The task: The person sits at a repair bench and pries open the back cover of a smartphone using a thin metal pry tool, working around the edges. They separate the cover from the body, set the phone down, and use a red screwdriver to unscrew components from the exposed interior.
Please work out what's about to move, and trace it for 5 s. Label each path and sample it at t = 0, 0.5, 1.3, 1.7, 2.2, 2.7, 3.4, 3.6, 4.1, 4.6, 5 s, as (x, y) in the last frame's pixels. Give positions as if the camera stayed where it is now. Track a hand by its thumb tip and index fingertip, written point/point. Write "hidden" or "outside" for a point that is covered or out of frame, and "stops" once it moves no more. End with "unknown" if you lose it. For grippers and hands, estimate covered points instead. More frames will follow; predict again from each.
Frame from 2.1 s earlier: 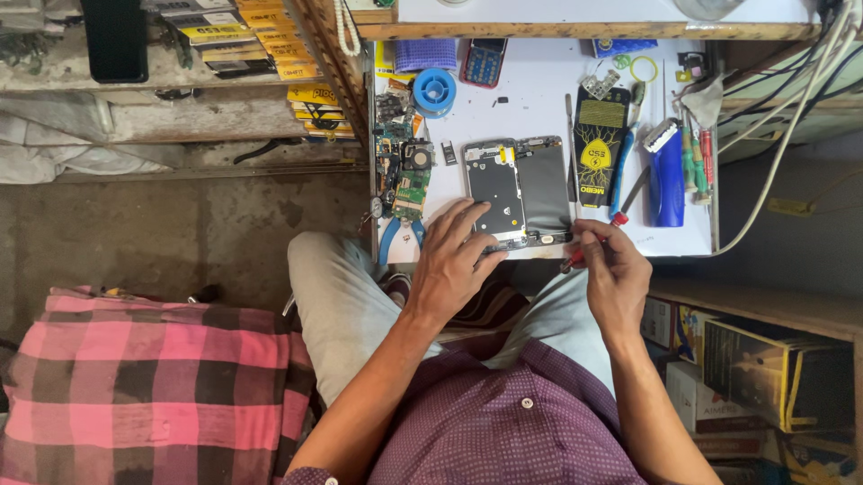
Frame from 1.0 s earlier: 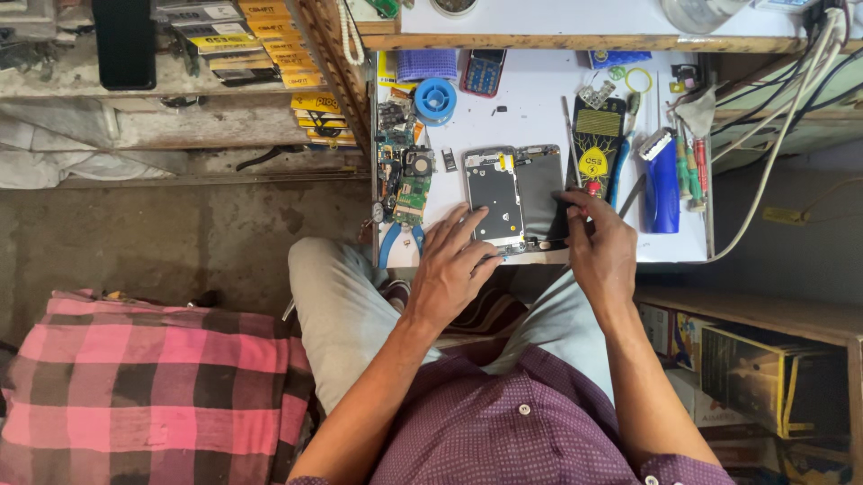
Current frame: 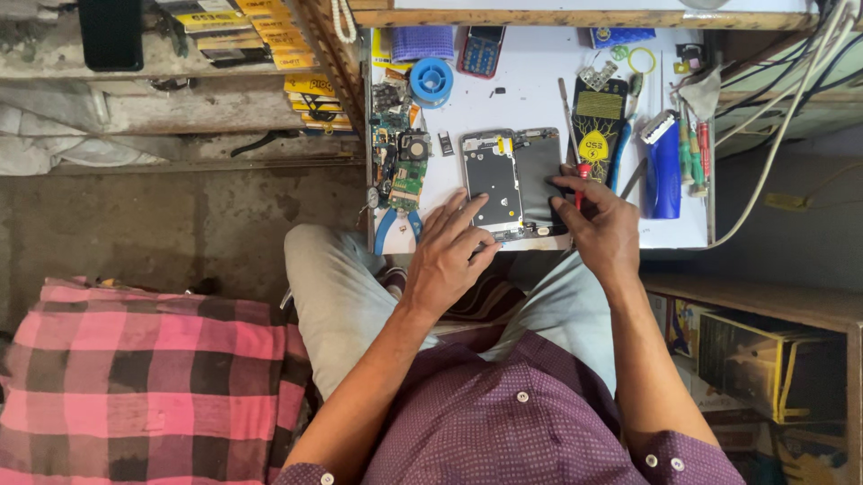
red precision screwdriver: (580, 190) (601, 210) (570, 219) (548, 224) (536, 223) (541, 219) stops
left hand: (495, 248)/(482, 243) (497, 246)/(483, 238) (498, 244)/(484, 229) stops
right hand: (557, 201)/(559, 179) (593, 211)/(662, 171) (560, 223)/(592, 192) (544, 229)/(554, 206) (532, 226)/(537, 204) (540, 223)/(548, 196) (541, 227)/(549, 198) (543, 224)/(550, 197) (543, 222)/(553, 197) (543, 224)/(560, 192) (539, 227)/(558, 200)

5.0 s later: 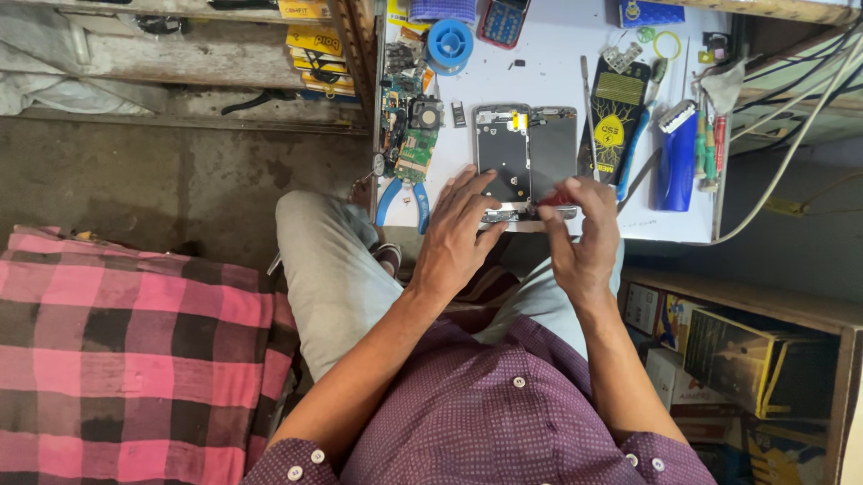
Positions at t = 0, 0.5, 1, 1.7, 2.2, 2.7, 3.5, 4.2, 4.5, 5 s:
red precision screwdriver: (554, 199) (556, 197) (552, 199) (552, 200) (558, 199) (558, 196) (582, 189) (578, 191) (593, 191) (600, 202)
right hand: (545, 209)/(571, 181) (551, 207)/(583, 167) (547, 210)/(573, 175) (542, 210)/(569, 179) (546, 210)/(579, 171) (543, 212)/(578, 172) (564, 204)/(628, 156) (558, 204)/(624, 160) (573, 202)/(643, 160) (580, 212)/(646, 177)

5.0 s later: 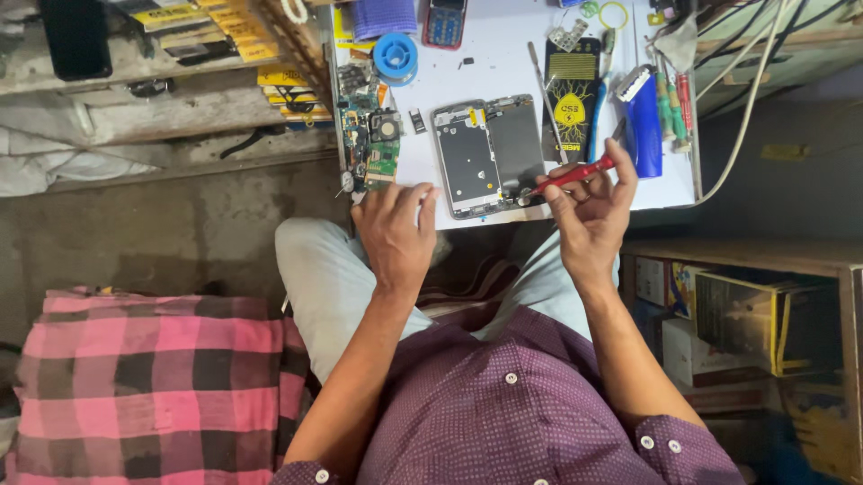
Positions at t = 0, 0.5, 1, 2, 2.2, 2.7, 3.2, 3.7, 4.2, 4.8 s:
red precision screwdriver: (569, 176) (547, 182) (539, 188) (518, 195) (514, 195) (510, 188) (520, 194) stops
left hand: (439, 194)/(429, 189) (476, 222)/(459, 193) stops
right hand: (551, 189)/(609, 143) (531, 201)/(573, 154) (526, 203)/(562, 158) (512, 206)/(516, 184) (511, 207)/(516, 188) (513, 198)/(515, 172) (512, 204)/(522, 178) (507, 207)/(516, 177) (514, 204)/(527, 169) (517, 204)/(522, 168)

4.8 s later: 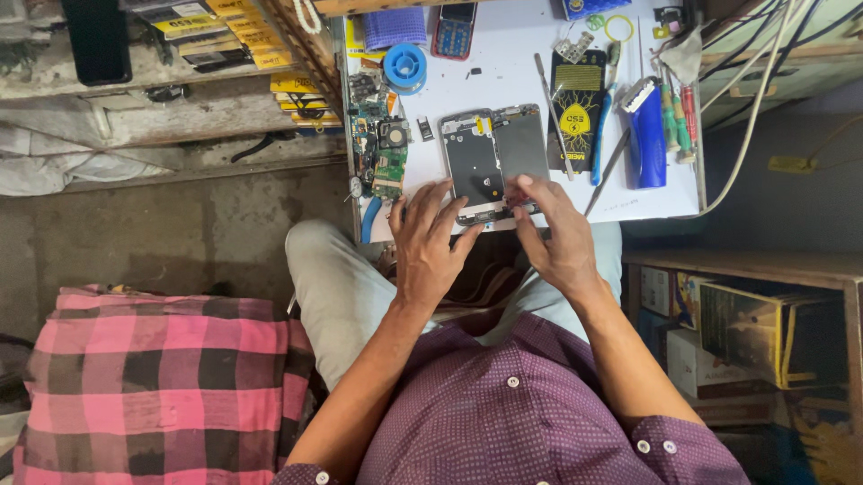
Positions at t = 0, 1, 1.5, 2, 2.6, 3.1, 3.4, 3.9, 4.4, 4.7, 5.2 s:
red precision screwdriver: (518, 197) (525, 194) (523, 195) (528, 191) (553, 182) (534, 189) (544, 186) (553, 185) (560, 182) (544, 185) (537, 185)
left hand: (479, 229)/(461, 199) (479, 228)/(462, 199) (480, 227)/(461, 196) (478, 228)/(460, 194) (482, 229)/(463, 195) (485, 231)/(482, 222) (448, 211)/(444, 204) (430, 200)/(428, 196) (453, 212)/(442, 191) (479, 229)/(458, 197) (478, 228)/(459, 197)
right hand: (518, 211)/(523, 176) (520, 207)/(538, 167) (517, 211)/(534, 170) (519, 207)/(542, 161) (540, 197)/(590, 144) (524, 205)/(569, 147) (530, 201)/(578, 147) (539, 199)/(589, 146) (541, 195)/(594, 147) (526, 199)/(571, 151) (521, 200)/(562, 152)

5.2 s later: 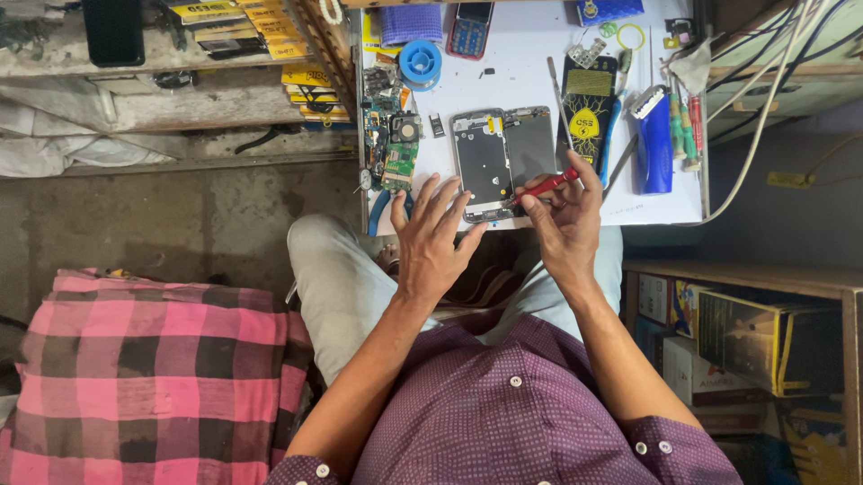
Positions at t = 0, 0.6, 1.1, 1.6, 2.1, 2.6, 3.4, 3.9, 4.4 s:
red precision screwdriver: (543, 186) (529, 191) (510, 202) (508, 195) (511, 194) stops
right hand: (527, 201)/(570, 155) (519, 207)/(547, 165) (497, 206)/(504, 185) (508, 202)/(506, 169) (513, 202)/(512, 168) (507, 206)/(516, 168) (504, 210)/(518, 173) (508, 207)/(518, 171) (513, 207)/(530, 164)

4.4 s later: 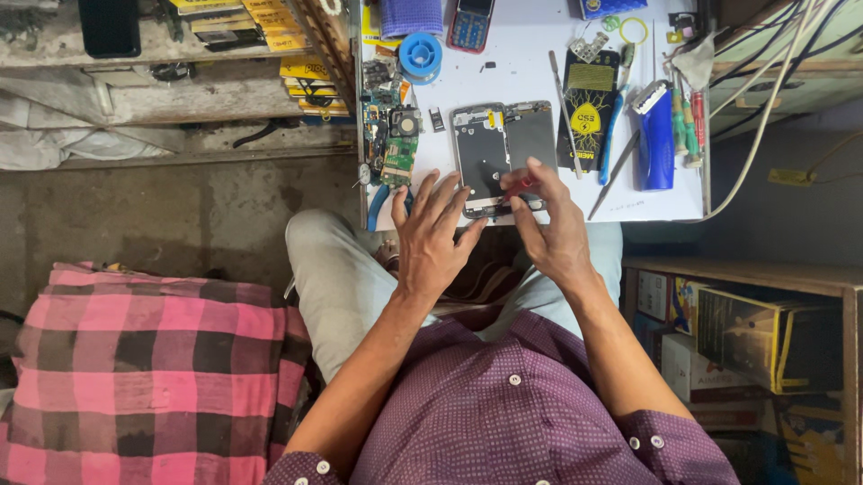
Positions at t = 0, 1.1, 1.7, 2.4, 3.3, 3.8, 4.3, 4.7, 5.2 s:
red precision screwdriver: (518, 185) (516, 182) (524, 183) (541, 179) (558, 177) (552, 176) (537, 177) (522, 185) (495, 202)
left hand: (482, 223)/(465, 192) (483, 223)/(464, 183) (484, 224)/(465, 182) (485, 220)/(483, 212) (435, 193)/(428, 184) (486, 225)/(460, 182) (484, 225)/(461, 185) stops
right hand: (514, 202)/(532, 159) (510, 202)/(530, 154) (516, 199)/(540, 154) (530, 192)/(575, 141) (545, 188)/(596, 143) (531, 189)/(581, 142) (519, 192)/(560, 147) (509, 199)/(539, 157) (489, 210)/(491, 193)

